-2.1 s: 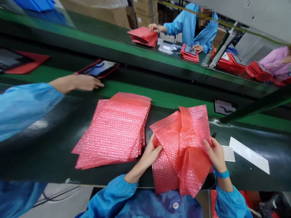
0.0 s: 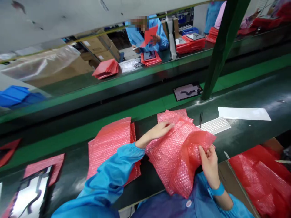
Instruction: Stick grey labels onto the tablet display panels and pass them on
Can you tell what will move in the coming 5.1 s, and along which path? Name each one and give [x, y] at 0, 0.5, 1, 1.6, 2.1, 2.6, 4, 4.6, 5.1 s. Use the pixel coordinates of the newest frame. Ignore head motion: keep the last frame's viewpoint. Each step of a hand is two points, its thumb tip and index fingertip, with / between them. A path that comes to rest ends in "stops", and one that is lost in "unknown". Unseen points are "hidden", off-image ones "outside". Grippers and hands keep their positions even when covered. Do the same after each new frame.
bunch of red bubble-wrap bags: [179, 151] [185, 153] [171, 139] [180, 137] [101, 154] [119, 157] hidden hidden hidden
red bubble-wrap bag: hidden hidden hidden hidden [99, 153] [105, 153] [173, 135] [170, 138] [170, 138]
tablet display panel: [188, 91] [188, 91] [188, 91] [188, 91] [188, 91] [188, 91] [154, 101] [162, 132] [166, 137]
black tweezers: [201, 119] [201, 119] [201, 119] [201, 119] [201, 119] [201, 119] [201, 119] [198, 117] [195, 116]
left hand: [176, 127]/[172, 129] [180, 148]/[177, 138] [162, 125]/[159, 121] [164, 131]/[162, 119] [87, 144]/[90, 143] [98, 145]/[85, 151] [144, 102]/[142, 104] [145, 117]/[147, 113] [157, 125]/[157, 120]
right hand: [199, 146]/[201, 145] [204, 160]/[205, 160] [189, 138]/[191, 139] [191, 139]/[195, 143] [165, 138]/[166, 137] [175, 117]/[178, 118] [182, 121]/[182, 117] [185, 115]/[188, 115] [192, 114]/[196, 108]

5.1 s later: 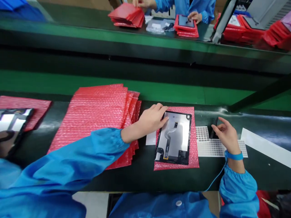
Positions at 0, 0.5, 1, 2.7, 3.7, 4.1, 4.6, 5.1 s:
tablet display panel: [174, 137] [174, 136] [172, 135] [172, 137] [167, 135] [168, 134] [171, 136] [173, 139]
black tweezers: [214, 127] [203, 123] [204, 122] [199, 133] [207, 132] [211, 130] [206, 126] [213, 127]
left hand: [169, 118]/[170, 112] [186, 158]/[194, 144] [189, 159]/[190, 143] [162, 141]/[155, 138] [157, 136]/[151, 134] [159, 137]/[152, 130] [161, 139]/[154, 126] [161, 142]/[156, 130]
right hand: [212, 124]/[217, 117] [202, 121]/[203, 118] [203, 120]/[206, 118] [201, 130]/[201, 133] [201, 134]/[201, 125] [204, 130]/[204, 123] [207, 127]/[204, 122] [207, 126]/[205, 123]

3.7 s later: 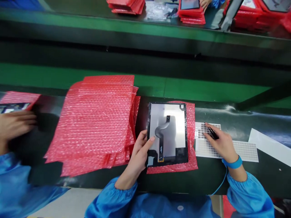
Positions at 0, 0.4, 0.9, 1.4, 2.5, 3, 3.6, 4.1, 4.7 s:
tablet display panel: [167, 134] [168, 133] [172, 135] [174, 139] [171, 135] stops
black tweezers: [212, 132] [217, 131] [212, 126] [219, 128] [213, 128] [212, 127] [201, 121] [200, 121] [205, 120]
left hand: [156, 135]/[151, 133] [159, 136]/[152, 128] [161, 138]/[154, 123] [161, 141]/[157, 128] [198, 162]/[198, 143] [198, 162]/[198, 143] [190, 149]/[188, 136] [189, 148]/[188, 133] [190, 147]/[187, 130]
right hand: [205, 134]/[205, 124] [208, 129]/[209, 122] [212, 126]/[209, 121] [212, 126]/[210, 122] [206, 129]/[204, 129] [205, 128]/[204, 129] [195, 123]/[194, 123] [195, 122]/[193, 123] [199, 122]/[198, 122]

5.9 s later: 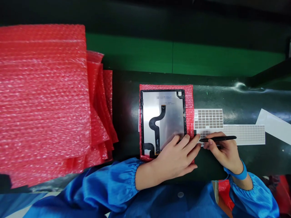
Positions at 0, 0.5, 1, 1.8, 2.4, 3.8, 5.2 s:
red bubble-wrap bag: [167, 124] [167, 124] [167, 124] [167, 124] [167, 124] [189, 33] outside
tablet display panel: [163, 123] [163, 123] [163, 123] [163, 123] [163, 123] [185, 21] outside
black tweezers: [219, 139] [220, 134] [175, 106] [158, 99] [160, 96] [221, 110] [230, 111]
red bubble-wrap bag: [42, 94] [42, 94] [42, 94] [42, 94] [42, 94] [42, 94] outside
left hand: [197, 165]/[199, 144] [198, 170]/[199, 144] [152, 133]/[154, 125] [148, 131]/[146, 114] [150, 128]/[147, 111] [167, 10]/outside unknown
right hand: [207, 141]/[206, 138] [212, 135]/[209, 136] [166, 108]/[168, 108] [147, 100]/[153, 102] [148, 97]/[154, 100] [219, 110]/[210, 108] [223, 111]/[218, 106]

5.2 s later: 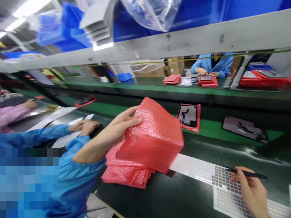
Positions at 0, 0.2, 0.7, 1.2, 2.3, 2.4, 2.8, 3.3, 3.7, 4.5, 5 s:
black tweezers: [247, 174] [245, 174] [248, 174] [249, 173] [242, 169] [242, 169] [242, 169] [237, 169] [238, 168] [233, 175] [230, 165]
red bubble-wrap bag: [152, 136] [192, 168] [197, 177] [197, 177] [197, 177] [197, 177] [194, 175] [193, 168] stops
tablet display panel: [245, 129] [245, 129] [245, 129] [230, 126] [202, 163] [203, 162] [195, 163] [193, 161] [188, 158] stops
left hand: [144, 118]/[146, 111] [183, 138]/[182, 125] [195, 136]/[195, 131] [213, 122]/[209, 121] [198, 155]/[201, 146] [206, 187]/[213, 172] [196, 204]/[199, 178] outside/[221, 197] [214, 213]/[212, 187] outside/[217, 189] [204, 185]/[205, 174]
right hand: [238, 170]/[236, 168] [238, 171]/[235, 169] [242, 170]/[236, 169] [242, 169]/[235, 168] [234, 166]/[232, 167] [234, 166]/[232, 167] [234, 167]/[232, 167] [229, 165]/[228, 166] [230, 165]/[230, 166] [224, 174]/[224, 176] [224, 163]/[224, 166]

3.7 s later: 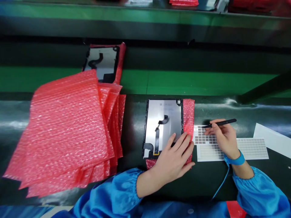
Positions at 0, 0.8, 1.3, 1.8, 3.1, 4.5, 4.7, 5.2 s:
black tweezers: [220, 124] [214, 130] [213, 124] [196, 109] [214, 119] [217, 152] [219, 149] [183, 119]
left hand: [195, 164]/[193, 144] [199, 169]/[198, 144] [185, 148]/[186, 137] [184, 139]/[182, 126] [188, 139]/[184, 123] [198, 194]/[201, 161] [199, 199]/[203, 162] [161, 143]/[164, 134]
right hand: [212, 123]/[211, 122] [205, 133]/[204, 132] [207, 124]/[206, 125] [189, 110]/[191, 111] [206, 119]/[205, 120] [208, 153]/[207, 155] [212, 149]/[210, 151] [175, 118]/[177, 120]

